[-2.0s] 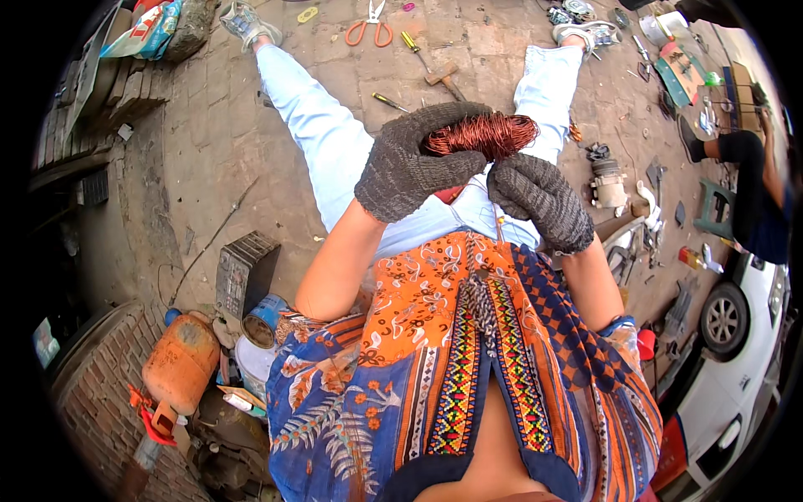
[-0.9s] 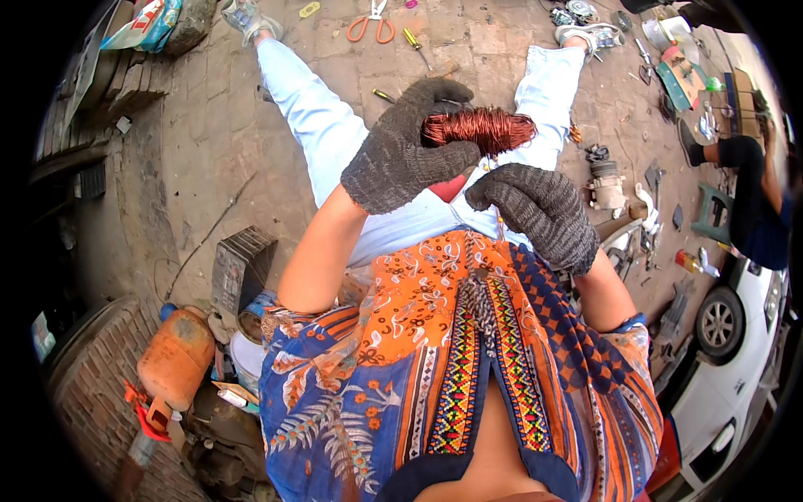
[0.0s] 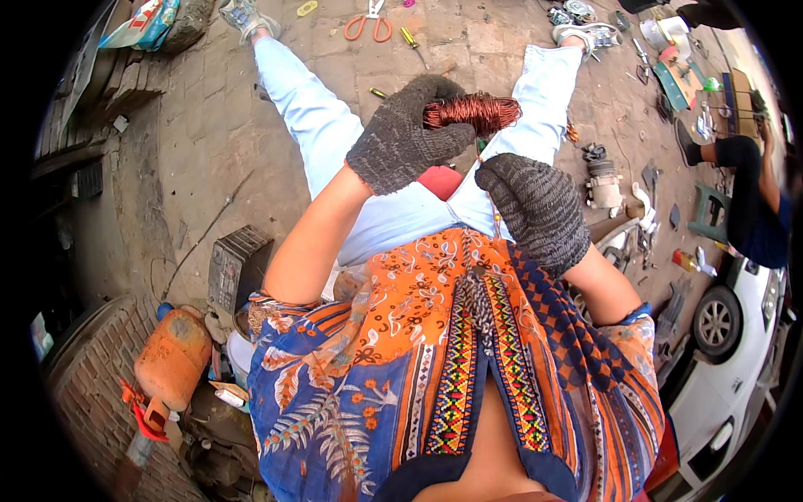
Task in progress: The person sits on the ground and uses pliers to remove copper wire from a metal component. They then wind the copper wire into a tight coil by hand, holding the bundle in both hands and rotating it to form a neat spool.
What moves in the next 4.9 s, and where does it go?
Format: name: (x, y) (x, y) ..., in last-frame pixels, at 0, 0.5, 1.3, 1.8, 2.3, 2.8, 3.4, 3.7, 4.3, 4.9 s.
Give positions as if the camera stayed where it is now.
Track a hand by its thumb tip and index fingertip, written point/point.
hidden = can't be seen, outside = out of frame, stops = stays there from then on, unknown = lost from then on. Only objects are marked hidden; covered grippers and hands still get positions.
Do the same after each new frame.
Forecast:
large copper wire coil: (473, 114) (482, 158) (475, 80) (469, 100) (473, 97) (474, 87) (422, 52) (370, 24) (409, 35) (452, 64)
left hand: (467, 132)/(457, 92) (475, 180)/(475, 138) (452, 87)/(460, 84) (454, 112)/(458, 92) (461, 115)/(457, 84) (462, 93)/(462, 79) (388, 64)/(426, 39) (342, 42)/(385, 21) (438, 69)/(389, 17) (444, 93)/(435, 40)
right hand: (494, 188)/(485, 174) (506, 135)/(499, 127) (504, 122)/(495, 112) (554, 82)/(539, 67) (574, 103)/(565, 68) (530, 117)/(535, 89) (575, 134)/(563, 119) (520, 183)/(510, 172) (466, 230)/(456, 185) (500, 116)/(483, 97)

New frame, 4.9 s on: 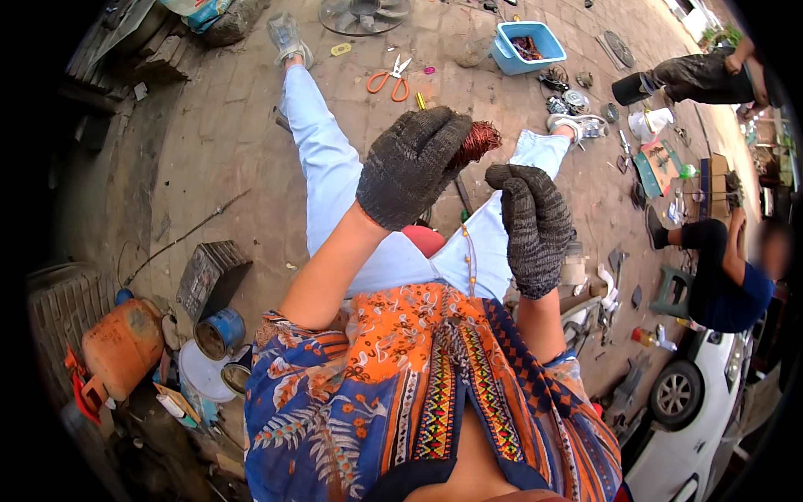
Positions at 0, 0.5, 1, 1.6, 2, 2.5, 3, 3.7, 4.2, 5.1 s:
large copper wire coil: (472, 143) (471, 167) (483, 195) (483, 168) (497, 183) (479, 201) (490, 184) (494, 182) (471, 154) (424, 168)
left hand: (458, 166)/(465, 121) (469, 197)/(466, 145) (472, 215)/(484, 178) (476, 186)/(478, 145) (481, 176)/(491, 172) (472, 211)/(485, 166) (482, 188)/(487, 176) (496, 183)/(501, 178) (448, 134)/(485, 154) (375, 151)/(454, 152)
right hand: (502, 191)/(491, 174) (473, 235)/(460, 223) (499, 205)/(492, 197) (497, 210)/(497, 198) (479, 232)/(473, 221) (517, 177)/(513, 171) (488, 216)/(490, 204) (493, 219)/(491, 205) (515, 210)/(507, 194) (517, 192)/(500, 164)

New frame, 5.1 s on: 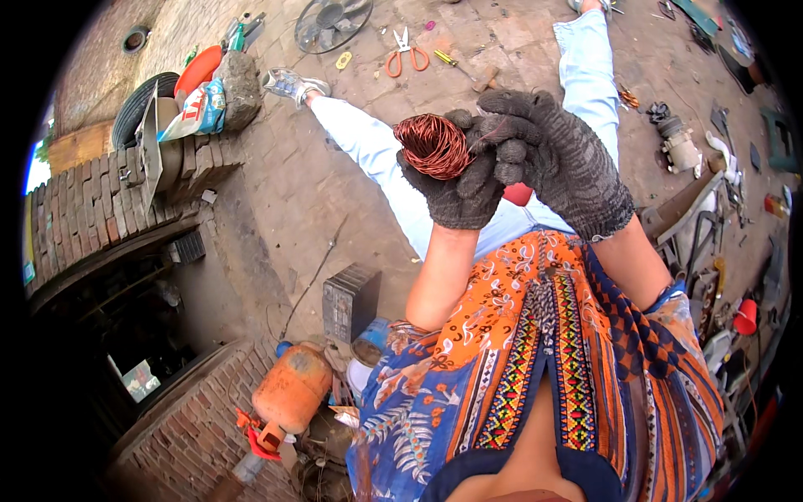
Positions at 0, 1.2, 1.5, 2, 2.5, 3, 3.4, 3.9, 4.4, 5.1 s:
large copper wire coil: (433, 146) (442, 170) (478, 237) (492, 229) (499, 227) (494, 218) (494, 216) (496, 217) (499, 218) (493, 213)
left hand: (384, 156)/(447, 115) (407, 160)/(437, 131) (462, 251)/(473, 186) (474, 274)/(491, 200) (486, 259)/(505, 195) (486, 251)/(499, 184) (481, 248)/(495, 187) (482, 246)/(495, 188) (484, 246)/(499, 188) (478, 249)/(492, 187)
right hand: (525, 121)/(492, 101) (512, 171)/(482, 180) (531, 201)/(512, 217) (531, 199)/(526, 224) (533, 223)/(516, 196) (525, 191)/(523, 188) (526, 179)/(522, 179) (526, 174)/(527, 174) (527, 180)/(532, 179) (531, 179)/(522, 180)

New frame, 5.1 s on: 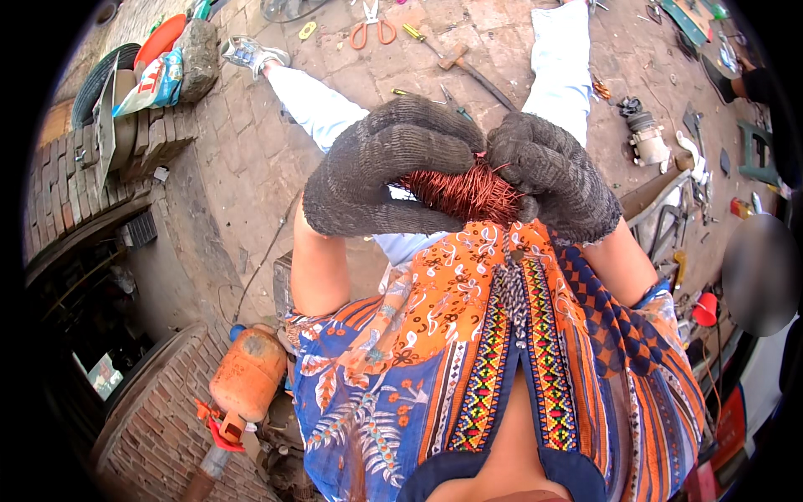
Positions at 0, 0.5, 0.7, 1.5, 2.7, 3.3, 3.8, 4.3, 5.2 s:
large copper wire coil: (465, 192) (466, 190) (470, 190) (488, 205) (466, 172) (512, 237) (514, 238) (519, 154) (489, 157)
left hand: (445, 231)/(469, 162) (455, 227)/(476, 164) (456, 230)/(468, 161) (469, 234)/(485, 164) (441, 181)/(446, 124) (489, 235)/(485, 157) (497, 240)/(499, 171) (489, 184)/(497, 147) (512, 186)/(484, 128)
right hand: (510, 157)/(499, 158) (500, 164)/(494, 154) (515, 158)/(490, 146) (511, 171)/(484, 162) (510, 191)/(478, 120) (577, 193)/(513, 149) (567, 200)/(488, 121) (532, 189)/(556, 154) (528, 175)/(521, 152)

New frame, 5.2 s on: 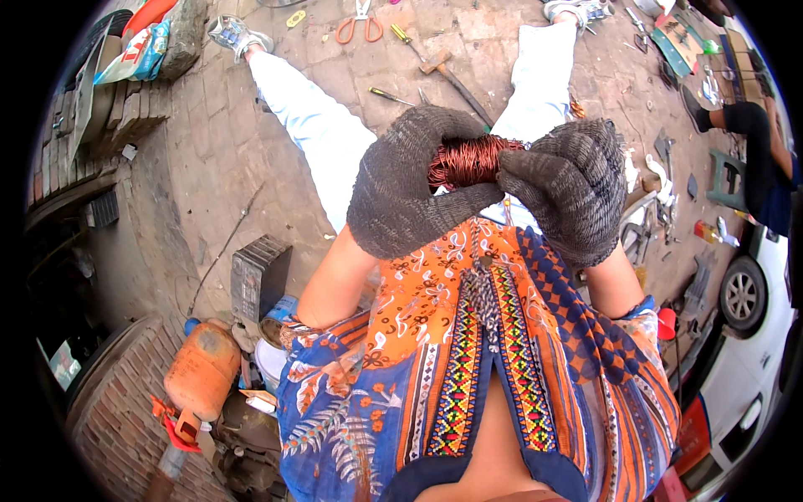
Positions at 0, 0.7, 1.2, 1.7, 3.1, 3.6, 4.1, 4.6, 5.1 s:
large copper wire coil: (474, 162) (482, 151) (472, 152) (457, 200) (345, 220) (313, 178) (332, 16) (503, 47) (540, 83)
small copper wire coil: hidden hidden hidden hidden hidden (583, 116) (583, 116) (586, 104) (603, 25)
left hand: (494, 193)/(473, 133) (488, 182)/(482, 112) (471, 202)/(455, 109) (464, 222)/(453, 180) (316, 203)/(338, 174) (280, 146)/(319, 109) outside (496, 22)/(521, 29) (541, 59)/(564, 72)
right hand: (510, 184)/(508, 160) (539, 156)/(530, 103) (495, 176)/(485, 115) (474, 211)/(462, 182) (470, 175)/(467, 152) (537, 149)/(543, 136) (531, 144)/(539, 147) (542, 143)/(552, 153) (556, 100)/(570, 101)

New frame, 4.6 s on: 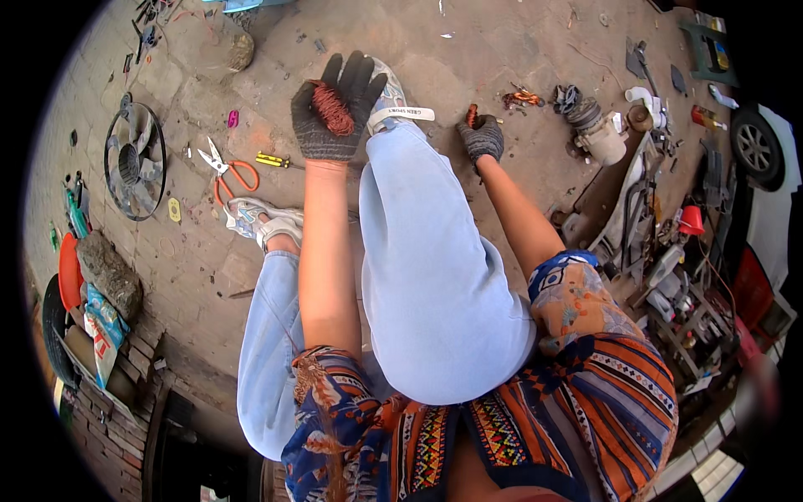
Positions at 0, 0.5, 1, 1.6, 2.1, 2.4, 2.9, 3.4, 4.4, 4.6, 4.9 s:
large copper wire coil: (331, 108) (407, 95) (400, 95) (399, 92) (398, 90) (398, 87) (405, 84) (413, 78) (389, 82) stops
small copper wire coil: (472, 117) (410, 56) (408, 51) (387, 68) (341, 85) (319, 95) (329, 102) (348, 100) (353, 53) stops
left hand: (300, 88)/(336, 59) (388, 66)/(428, 51) (378, 67)/(419, 52) (380, 61)/(423, 49) (380, 61)/(420, 47) (378, 58)/(414, 43) (381, 56)/(414, 41) (385, 47)/(410, 37) (354, 60)/(405, 40) stops
right hand: (456, 123)/(475, 122) (438, 96)/(457, 77) (473, 166)/(483, 156) (511, 106)/(544, 88) (448, 111)/(458, 89) (268, 157)/(266, 133) (284, 129)/(285, 110) (289, 129)/(291, 112) (510, 128)/(543, 104) (513, 105)/(537, 79) (513, 106)/(528, 82)

